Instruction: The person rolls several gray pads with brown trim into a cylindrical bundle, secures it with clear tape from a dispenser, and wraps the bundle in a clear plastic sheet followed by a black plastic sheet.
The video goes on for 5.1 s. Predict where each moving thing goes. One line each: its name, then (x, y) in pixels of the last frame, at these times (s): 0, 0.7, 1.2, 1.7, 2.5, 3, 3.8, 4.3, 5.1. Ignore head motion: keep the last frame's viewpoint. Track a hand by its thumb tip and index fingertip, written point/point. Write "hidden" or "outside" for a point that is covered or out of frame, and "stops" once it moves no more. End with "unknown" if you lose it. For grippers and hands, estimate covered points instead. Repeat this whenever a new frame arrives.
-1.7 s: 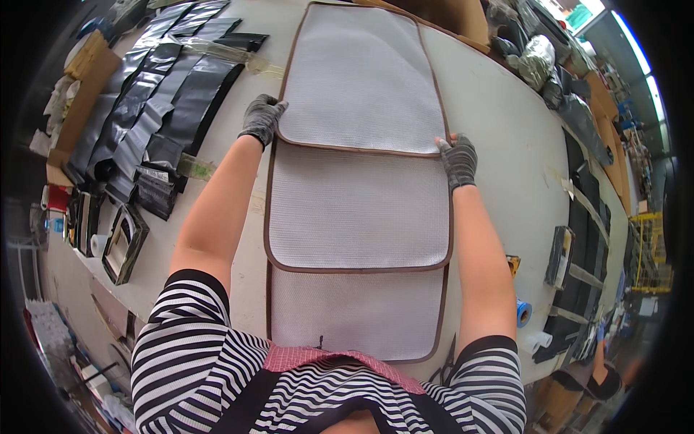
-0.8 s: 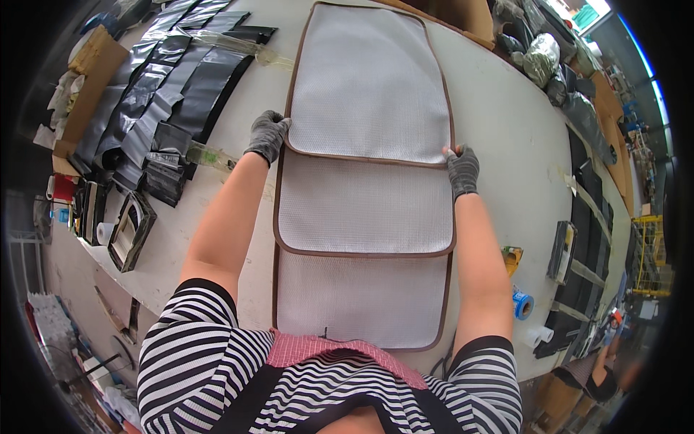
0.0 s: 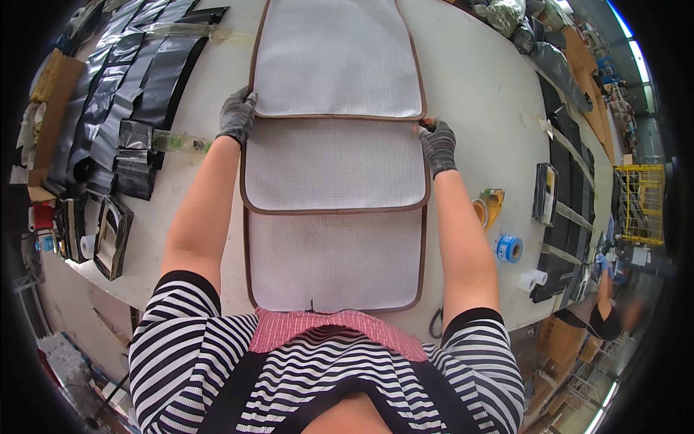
gray pad with brown trim: (337, 56) (339, 84) stops
gray pad with brown trim: (335, 256) (334, 271) (330, 284) (332, 285) (331, 274) (331, 281) (333, 267) (332, 265) (335, 250)
left hand: (257, 92)/(253, 87) (307, 305)/(310, 298) (311, 311)/(320, 299) (300, 303)/(311, 287) (284, 286)/(290, 279) (282, 297)/(287, 285) (278, 277)/(282, 265) (282, 265)/(284, 254) (294, 244)/(298, 229)
right hand: (418, 128)/(424, 123) (369, 303)/(367, 296) (362, 293)/(368, 286) (371, 303)/(367, 294) (377, 287)/(378, 280) (380, 293)/(381, 283) (384, 274)/(388, 262) (379, 269)/(383, 256) (381, 237)/(379, 229)

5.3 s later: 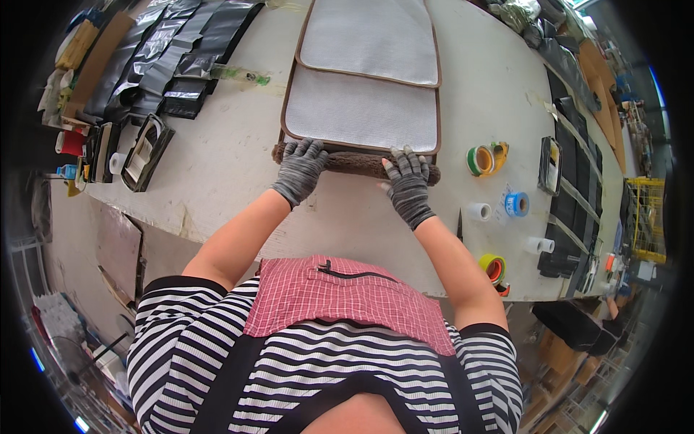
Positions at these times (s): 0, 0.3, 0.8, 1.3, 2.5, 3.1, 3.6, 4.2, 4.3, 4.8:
gray pad with brown trim: (369, 38) (369, 38) (369, 38) (369, 38) (378, 81) (384, 79) (385, 75) (378, 67) (379, 67) (389, 59)
gray pad with brown trim: (362, 111) (361, 109) (360, 110) (362, 104) (354, 184) (358, 177) (360, 170) hidden hidden hidden
gray pad with brown trim: (357, 163) (354, 156) (356, 153) (359, 137) hidden hidden hidden hidden hidden hidden
left hand: (319, 166)/(323, 154) (319, 149)/(323, 140) (326, 149)/(327, 142) (336, 132)/(339, 127) (338, 213)/(347, 190) (343, 189)/(353, 168) (342, 177)/(350, 157) (345, 154)/(355, 133) (348, 153)/(359, 128) (351, 132)/(365, 100)
right hand: (388, 177)/(387, 161) (388, 160)/(389, 149) (379, 164)/(380, 148) (379, 144)/(380, 126) (369, 215)/(366, 196) (371, 191)/(374, 172) (369, 188)/(385, 155) (373, 169)/(381, 133) (376, 170)/(382, 134) (382, 143)/(390, 109)

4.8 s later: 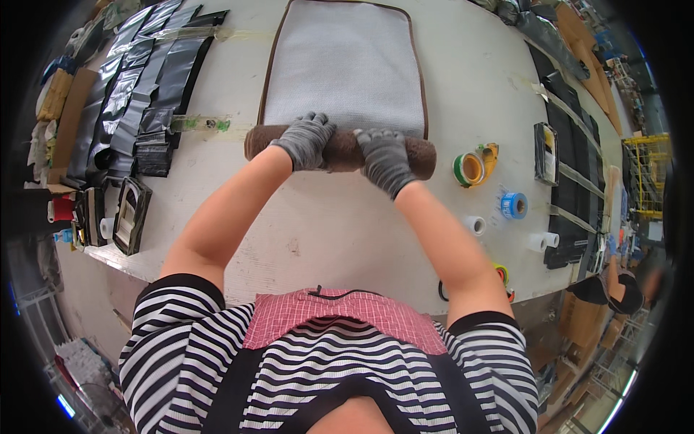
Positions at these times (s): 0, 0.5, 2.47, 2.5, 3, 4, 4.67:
gray pad with brown trim: (345, 81) (342, 79) (353, 123) (352, 124) (340, 247) (346, 239) (341, 244)
left hand: (324, 164)/(332, 126) (331, 151)/(333, 124) (332, 170)/(342, 120) (331, 168)/(342, 119) (325, 278)/(331, 238) (328, 268)/(344, 214) (330, 263)/(339, 210)
right hand: (359, 170)/(362, 130) (369, 146)/(364, 120) (370, 163)/(364, 125) (371, 161)/(365, 123) (357, 282)/(354, 230) (367, 257)/(359, 210) (474, 214)/(473, 209)

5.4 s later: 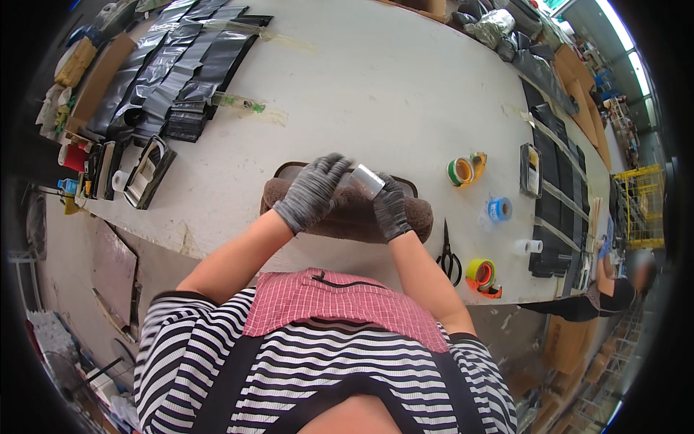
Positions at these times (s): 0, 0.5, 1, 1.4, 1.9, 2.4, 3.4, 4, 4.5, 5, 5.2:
gray pad with brown trim: (347, 212) (346, 213) (346, 219) (346, 220) (351, 190) (350, 156) (347, 189) (347, 145) (339, 176) (335, 188) (333, 183)
small roll of clear wrapping film: (368, 180) (372, 179) (350, 227) (359, 206) (355, 202) (361, 145) (350, 200) (346, 150) (439, 226) (463, 206) (465, 223)
left hand: (344, 196)/(350, 164) (359, 179)/(363, 171) (345, 174)/(347, 172) (343, 191)/(346, 194) (334, 208)/(333, 181) (343, 163)/(341, 128) (333, 195)/(336, 162) (345, 161)/(358, 124) (333, 187)/(351, 152) (323, 195)/(317, 158) (265, 175)/(244, 163)
right hand: (367, 182)/(364, 177) (359, 183)/(361, 175) (345, 218)/(376, 176) (356, 206)/(357, 190) (347, 202)/(348, 182) (355, 146)/(354, 132) (347, 199)/(347, 186) (343, 156)/(343, 150) (434, 231)/(437, 228) (453, 203)/(463, 194) (401, 202)/(417, 184)

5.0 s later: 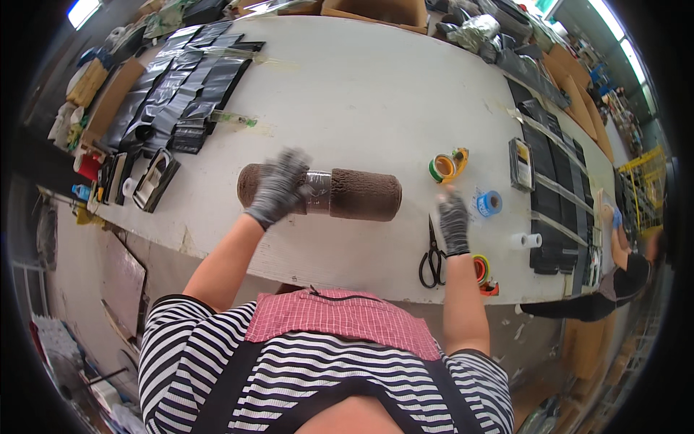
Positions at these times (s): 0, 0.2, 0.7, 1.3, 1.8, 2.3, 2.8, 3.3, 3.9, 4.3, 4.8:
gray pad with brown trim: (320, 192) (320, 191) (305, 199) stops
small roll of clear wrapping film: (446, 200) (450, 217) stops
spare roll of whitish film: hidden hidden hidden hidden (310, 210) (310, 210) (310, 210) (310, 210) (310, 205) (311, 203) (303, 223)
left hand: (304, 195)/(296, 161) (253, 180)/(236, 171) (247, 198)/(223, 192) (325, 352)/(325, 347) (354, 346)/(353, 344) (338, 326)/(338, 323) (316, 227)/(313, 219) (311, 222)/(305, 217) (309, 223)/(306, 220) (314, 226)/(314, 222) (319, 228)/(318, 223)
right hand: (435, 199)/(446, 189) (379, 199)/(396, 182) (385, 212)/(401, 198) (366, 291)/(368, 290) (326, 219)/(334, 204) (322, 219)/(326, 217) (320, 215)/(319, 216) (315, 222)/(315, 219) (317, 200)/(314, 191) (320, 199)/(320, 193) (309, 219)/(304, 209)

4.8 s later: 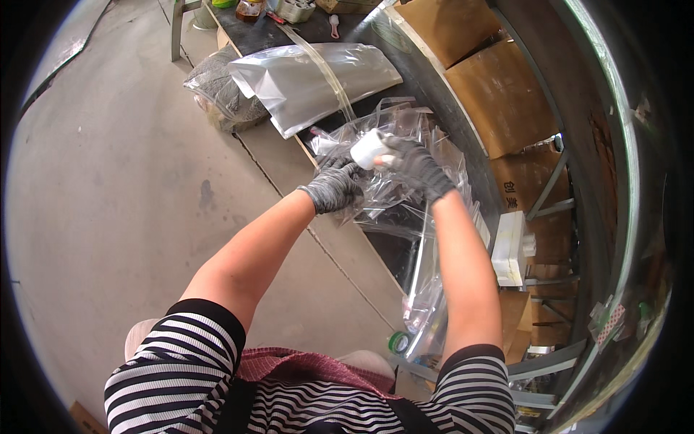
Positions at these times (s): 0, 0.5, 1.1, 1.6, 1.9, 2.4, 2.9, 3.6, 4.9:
clear plastic bag: (363, 206) (381, 286) (305, 253) hidden hidden (589, 71) (612, 93) (619, 54) (555, 66)
spare roll of whitish film: (369, 149) (358, 137) (358, 134) hidden hidden hidden hidden hidden hidden
left hand: (354, 190)/(361, 181) (336, 270)/(344, 270) (254, 177)/(261, 187) unknown
right hand: (379, 156)/(380, 135) (358, 152)/(361, 132) (359, 194)/(350, 185) unknown

